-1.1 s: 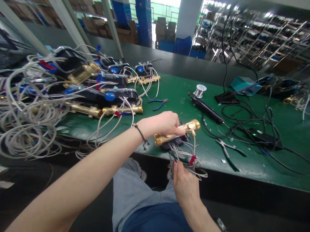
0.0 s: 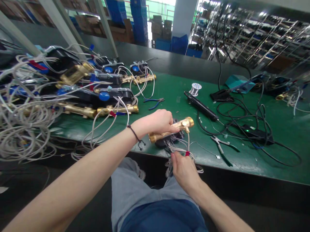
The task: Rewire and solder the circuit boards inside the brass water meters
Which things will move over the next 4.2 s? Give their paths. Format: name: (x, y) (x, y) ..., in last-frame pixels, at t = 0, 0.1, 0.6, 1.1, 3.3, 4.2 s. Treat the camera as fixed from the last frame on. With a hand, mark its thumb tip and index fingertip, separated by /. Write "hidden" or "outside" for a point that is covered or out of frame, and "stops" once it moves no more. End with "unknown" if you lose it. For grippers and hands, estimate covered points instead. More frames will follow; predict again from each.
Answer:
right hand: (174, 155)/(173, 160) (172, 155)/(170, 160) (169, 158)/(163, 161) (172, 158)/(168, 156) unknown

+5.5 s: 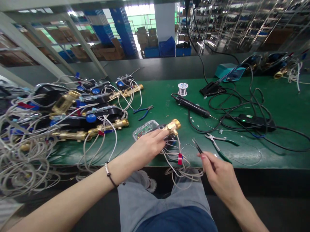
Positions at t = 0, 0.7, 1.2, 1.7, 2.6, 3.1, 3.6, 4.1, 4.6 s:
brass water meter with black housing and clear lid: (166, 135) (163, 138) (162, 138) (147, 142) (153, 142) (159, 139) (158, 139) (153, 143) (152, 143)
black tweezers: (199, 148) (181, 142) (181, 142) (181, 142) (181, 142) (181, 142) (181, 142) (181, 142) hidden
small black and silver cable clamp bar: hidden hidden (161, 149) (178, 119) (167, 122) (167, 122) (167, 122) (167, 122) hidden
left hand: (163, 145)/(164, 146) (162, 142)/(166, 138) (164, 135)/(161, 137) (156, 174)/(162, 165) (156, 145)/(153, 138) (166, 138)/(157, 138) (163, 139)/(156, 141) (123, 146)/(129, 145) (150, 170)/(152, 161)
right hand: (200, 157)/(196, 157) (163, 147)/(162, 144) (172, 146)/(173, 147) (179, 116)/(182, 120) (169, 161)/(171, 168) (169, 158)/(170, 163) (163, 146)/(163, 151) (166, 152)/(169, 157) (157, 146)/(154, 139)

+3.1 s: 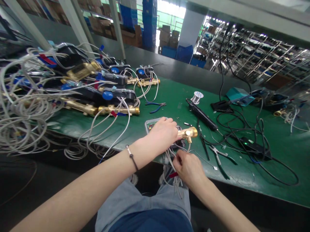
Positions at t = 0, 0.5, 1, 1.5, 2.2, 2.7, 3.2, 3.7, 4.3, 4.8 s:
brass water meter with black housing and clear lid: (176, 137) (176, 137) (172, 139) (168, 139) (180, 138) (176, 142) (168, 140) (169, 138) (170, 141) (177, 141)
short white cable piece with blue wire tip: hidden hidden hidden hidden hidden hidden hidden hidden (175, 136) (187, 128)
left hand: (182, 138)/(172, 136) (179, 138)/(171, 139) (147, 133)/(149, 134) (156, 164)/(157, 156) (164, 151)/(169, 153) (158, 144)/(160, 150) (157, 138)/(158, 143) (163, 134)/(165, 135) (158, 126)/(160, 128) (187, 161)/(184, 125)
right hand: (177, 158)/(176, 163) (177, 145)/(174, 149) (181, 151)/(182, 156) (170, 143)/(169, 136) (189, 141)/(183, 139) (189, 148)/(186, 151) (170, 139)/(171, 140) (169, 133)/(168, 135) (178, 138)/(180, 142) (184, 131)/(179, 137)

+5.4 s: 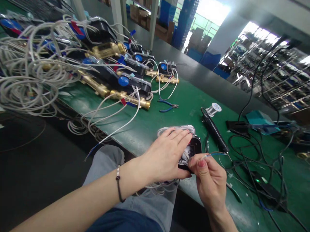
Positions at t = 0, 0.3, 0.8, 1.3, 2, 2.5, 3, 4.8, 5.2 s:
brass water meter with black housing and clear lid: (187, 153) (188, 152) (190, 152) (191, 150) (193, 151) (191, 145) (191, 142) (193, 149) (191, 151)
short white cable piece with blue wire tip: (205, 157) (209, 158) (213, 155) (209, 146) (222, 155) (225, 138) (228, 139) hidden hidden
left hand: (191, 173)/(194, 138) (191, 171)/(193, 137) (193, 170)/(195, 136) (197, 171)/(194, 136) (196, 173)/(196, 136) (197, 161)/(196, 129) (196, 164)/(199, 132) (192, 168)/(201, 133) (185, 171)/(192, 155)
right hand: (198, 163)/(193, 170) (204, 165)/(196, 172) (211, 162)/(199, 162) (205, 150)/(196, 156) (232, 155)/(225, 166) (237, 158)/(231, 144) (204, 142)/(198, 151) outside (220, 193)/(218, 184)

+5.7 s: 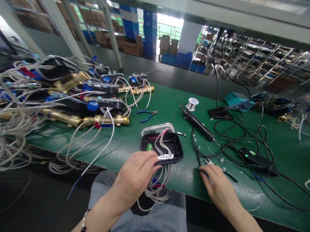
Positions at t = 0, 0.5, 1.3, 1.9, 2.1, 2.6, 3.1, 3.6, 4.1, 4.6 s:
brass water meter with black housing and clear lid: (162, 149) (158, 142) (162, 144) (152, 147) (152, 151) (150, 155) (153, 153) (155, 153) stops
left hand: (156, 166)/(160, 161) (159, 146)/(155, 146) (134, 145)/(143, 153) (144, 129)/(154, 133) (146, 136)/(153, 141) (141, 144)/(138, 155) (149, 173)/(142, 147) (137, 173)/(135, 167) (151, 189)/(154, 191) (153, 189)/(155, 194)
right hand: (203, 175)/(199, 171) (181, 167)/(178, 166) (171, 154)/(172, 151) (162, 157)/(153, 149) (157, 163)/(149, 154) (157, 165)/(149, 158) (165, 144)/(161, 138) (186, 137)/(187, 138) (185, 138)/(188, 136) (183, 137)/(186, 135)

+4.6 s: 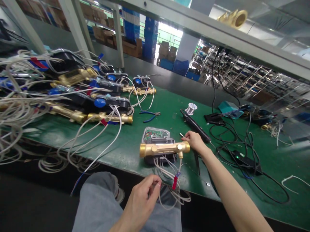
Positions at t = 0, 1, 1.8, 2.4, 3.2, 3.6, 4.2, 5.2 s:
small black and silver cable clamp bar: (183, 136) (165, 177) (160, 167) (156, 161) (158, 160) (160, 159) hidden hidden
tiny screw: hidden hidden hidden hidden hidden hidden (172, 128) (183, 135)
left hand: (160, 184)/(160, 189) (159, 173)/(161, 179) (159, 182)/(159, 184) (151, 171)/(152, 174) (150, 178)/(157, 164) (148, 179)/(156, 163) (145, 178)/(156, 163) (145, 180)/(157, 163)
right hand: (183, 139)/(185, 137) (168, 179)/(165, 181) (168, 195)/(159, 184) (164, 167)/(162, 167) (163, 166)/(161, 167) (171, 172)/(162, 160) (175, 128)/(175, 129) (185, 136)/(185, 135)

